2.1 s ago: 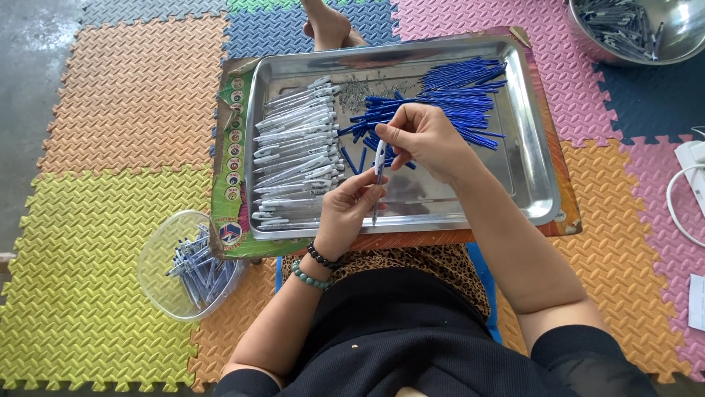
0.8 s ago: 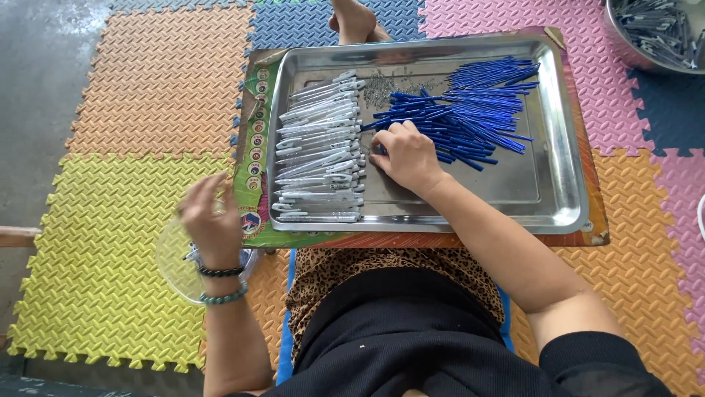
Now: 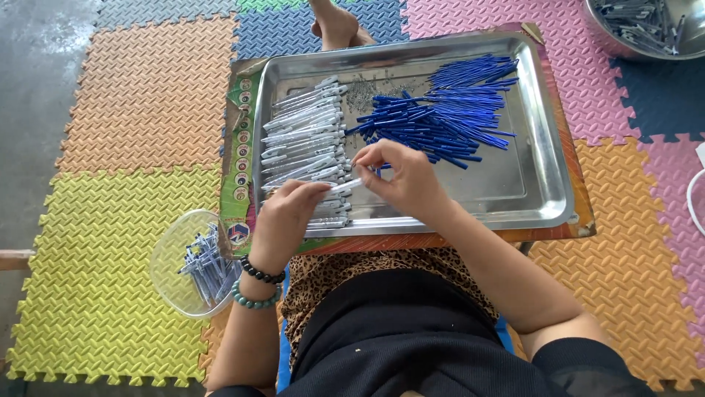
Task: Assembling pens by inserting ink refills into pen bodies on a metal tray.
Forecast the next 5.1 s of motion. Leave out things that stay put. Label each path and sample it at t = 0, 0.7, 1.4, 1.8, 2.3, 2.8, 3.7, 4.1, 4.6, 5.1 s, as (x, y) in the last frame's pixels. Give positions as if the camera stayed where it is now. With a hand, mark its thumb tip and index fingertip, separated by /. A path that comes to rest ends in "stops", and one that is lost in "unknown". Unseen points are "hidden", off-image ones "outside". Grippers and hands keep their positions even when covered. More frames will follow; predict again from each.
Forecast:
white pen body: (334, 191) (379, 187) (382, 188) (377, 185) (374, 182) (382, 181) stops
thin blue ink refill: hidden hidden hidden hidden (467, 129) (441, 129) hidden hidden hidden hidden
short blue pen plunger: hidden hidden hidden hidden hidden hidden (408, 161) (419, 139) (401, 154) (392, 152)
left hand: (322, 192)/(329, 184) (387, 191)/(385, 169) (391, 194)/(386, 168) (389, 190)/(382, 166) (381, 188)/(373, 163) (386, 195)/(384, 171) (384, 190)/(385, 170) stops
right hand: (358, 174)/(360, 170) (398, 160)/(390, 158) (389, 177)/(383, 171) (394, 172)/(380, 168) (495, 141)/(498, 137) (487, 98)/(498, 92) (419, 160)/(425, 157) (414, 146)/(410, 139) (420, 145)/(415, 142) (399, 146)/(393, 134)

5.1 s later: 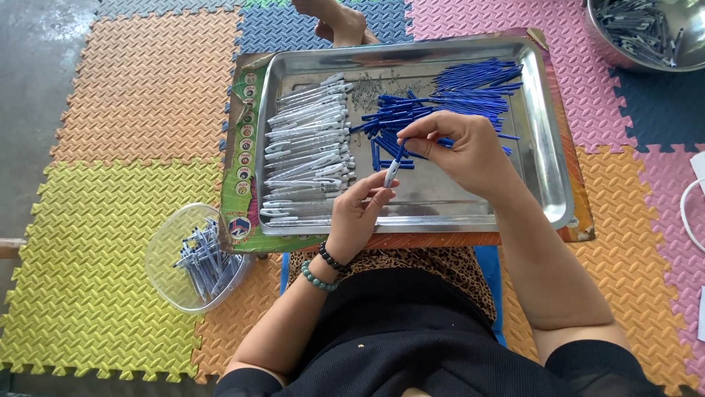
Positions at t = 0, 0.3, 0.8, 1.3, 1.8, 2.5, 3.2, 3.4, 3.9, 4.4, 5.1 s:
white pen body: (388, 182) (387, 182) (388, 181) (342, 178) (165, 236) hidden hidden hidden hidden hidden hidden
left hand: (387, 190)/(389, 169) (387, 190)/(390, 170) (386, 190)/(389, 171) (348, 185)/(348, 166) (163, 228)/(147, 223) (298, 189)/(305, 179) (374, 199)/(375, 184) (375, 200)/(376, 186) (370, 184)/(373, 166) (370, 186)/(369, 161) (368, 188)/(370, 169)
right hand: (407, 146)/(401, 135) (404, 156)/(399, 147) (401, 157)/(395, 157) (396, 140)/(395, 134) (362, 135)/(361, 139) (384, 153)/(379, 150) (399, 168)/(401, 159) (395, 173)/(395, 165) (457, 127)/(454, 119) (478, 133)/(476, 130) (503, 96)/(502, 94)

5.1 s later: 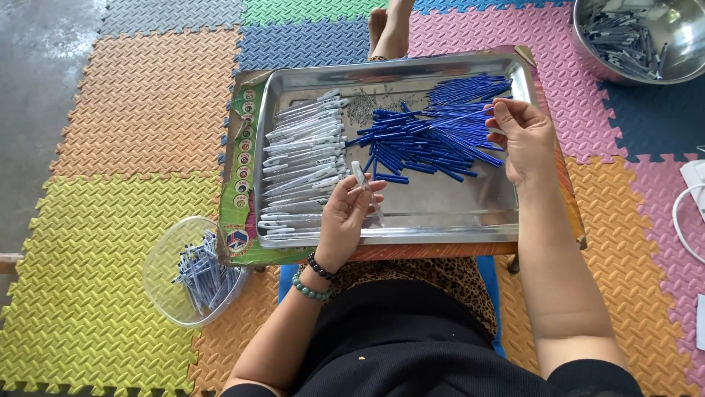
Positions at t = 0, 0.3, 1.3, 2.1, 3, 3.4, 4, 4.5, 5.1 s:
white pen body: (366, 190) (373, 193) (383, 198) (375, 193) (382, 198) (382, 196) (380, 192) (380, 191) (387, 177)
thin blue ink refill: (463, 115) (445, 136) (385, 171) hidden hidden hidden hidden hidden hidden
short blue pen plunger: hidden hidden hidden hidden (400, 172) (390, 163) (386, 166) (384, 166) (396, 144)
left hand: (366, 194)/(368, 175) (370, 195)/(372, 176) (382, 202)/(388, 183) (374, 198)/(378, 178) (382, 202)/(386, 182) stops
right hand: (497, 103)/(496, 102) (473, 99)/(482, 95) (388, 154)/(387, 147) (403, 165)/(403, 157) (410, 165)/(413, 162) (392, 154)/(384, 144) (390, 157)/(384, 151) (388, 166)/(381, 155) (400, 137)/(394, 137)

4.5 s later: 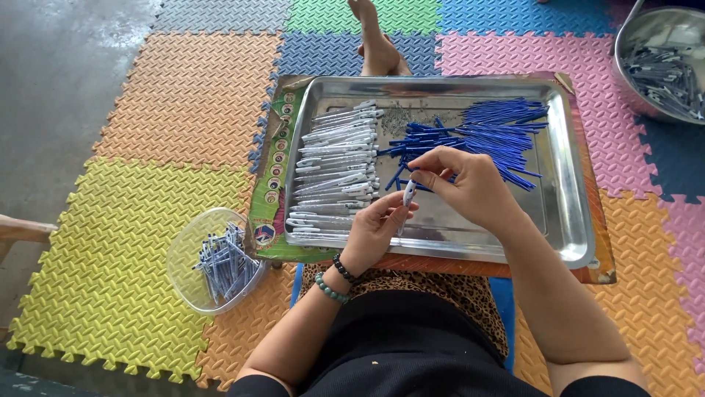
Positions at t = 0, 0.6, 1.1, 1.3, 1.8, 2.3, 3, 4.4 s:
white pen body: (407, 202) (415, 189) (413, 192) (412, 192) (414, 194) (412, 189) (193, 215) hidden
short blue pen plunger: (414, 178) (428, 157) hidden hidden hidden hidden hidden hidden
left hand: (406, 209)/(410, 190) (405, 210)/(410, 194) (404, 211)/(409, 197) (403, 210)/(409, 197) (404, 211)/(412, 199) (403, 208)/(410, 196) (196, 229)/(192, 224) (390, 187)/(389, 171)
right hand: (418, 177)/(412, 167) (433, 151)/(426, 150) (431, 150)/(427, 156) (431, 152)/(426, 157) (434, 156)/(424, 156) (430, 148)/(422, 150) (389, 159)/(390, 157) (400, 177)/(397, 163)

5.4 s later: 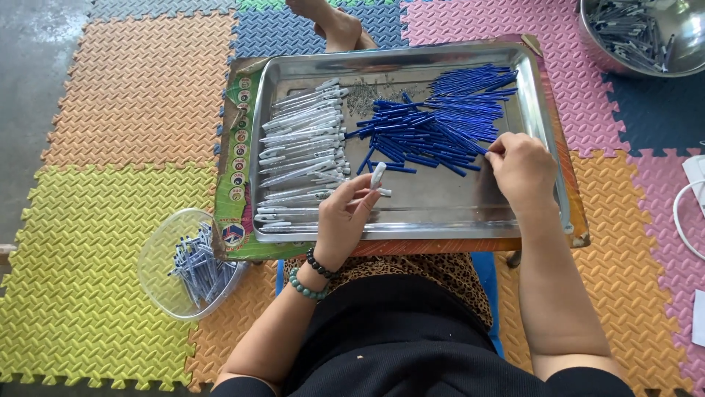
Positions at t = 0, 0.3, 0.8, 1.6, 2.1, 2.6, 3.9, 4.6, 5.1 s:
white pen body: (374, 182) (380, 184) (383, 186) (373, 185) (369, 184) (374, 187) (374, 188) (219, 167) hidden
thin blue ink refill: (467, 142) (441, 138) (427, 159) hidden hidden hidden hidden hidden hidden
short blue pen plunger: hidden hidden hidden (400, 173) (388, 167) (384, 146) (379, 162) hidden hidden
left hand: (378, 193)/(376, 174) (379, 195)/(379, 176) (379, 196)/(380, 178) (375, 196)/(373, 178) (372, 195)/(370, 178) (376, 199)/(373, 179) (377, 197)/(376, 178) (237, 178)/(228, 163) (157, 238)/(140, 226)
right hand: (494, 154)/(494, 151) (470, 132)/(465, 134) (453, 145)/(449, 143) (399, 148)/(396, 145) (393, 164)/(394, 148) (384, 157)/(386, 125) (386, 162)/(382, 160) (376, 170)/(375, 169) (418, 133)/(419, 132)

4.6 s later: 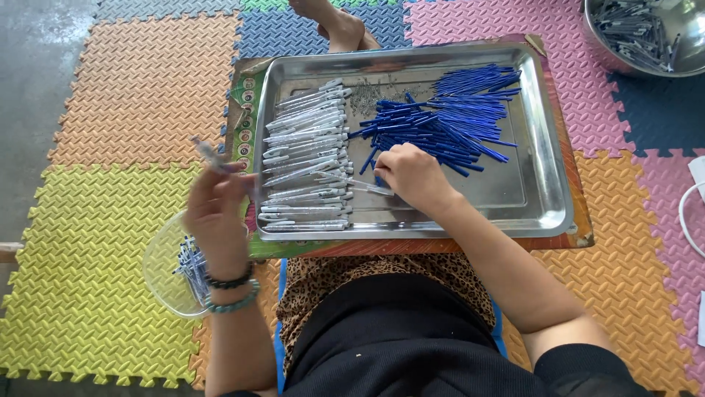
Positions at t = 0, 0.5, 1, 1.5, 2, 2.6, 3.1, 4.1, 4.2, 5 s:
white pen body: (366, 185) (366, 185) (369, 185) (372, 176) (382, 184) (377, 187) (379, 185) (386, 190) (390, 188) (378, 186)
thin blue ink refill: hidden hidden hidden hidden hidden hidden (481, 151) (436, 149) (430, 144) hidden
left hand: (239, 176)/(230, 162) (161, 236)/(144, 224) (363, 192)/(366, 182) (381, 188)/(380, 169) (385, 195)/(383, 175) (382, 195)/(380, 177) (380, 196)/(377, 175) (392, 202)/(392, 178) (392, 203)/(393, 178) (386, 199)/(384, 175)
right hand: (378, 168)/(378, 167) (420, 130)/(421, 129) (354, 131)/(362, 133) (381, 128)/(380, 109) (388, 161)/(388, 150) (487, 152)/(486, 145) (502, 157)/(503, 159) (463, 127)/(459, 124) (447, 128)/(446, 119) (431, 150)/(432, 146)

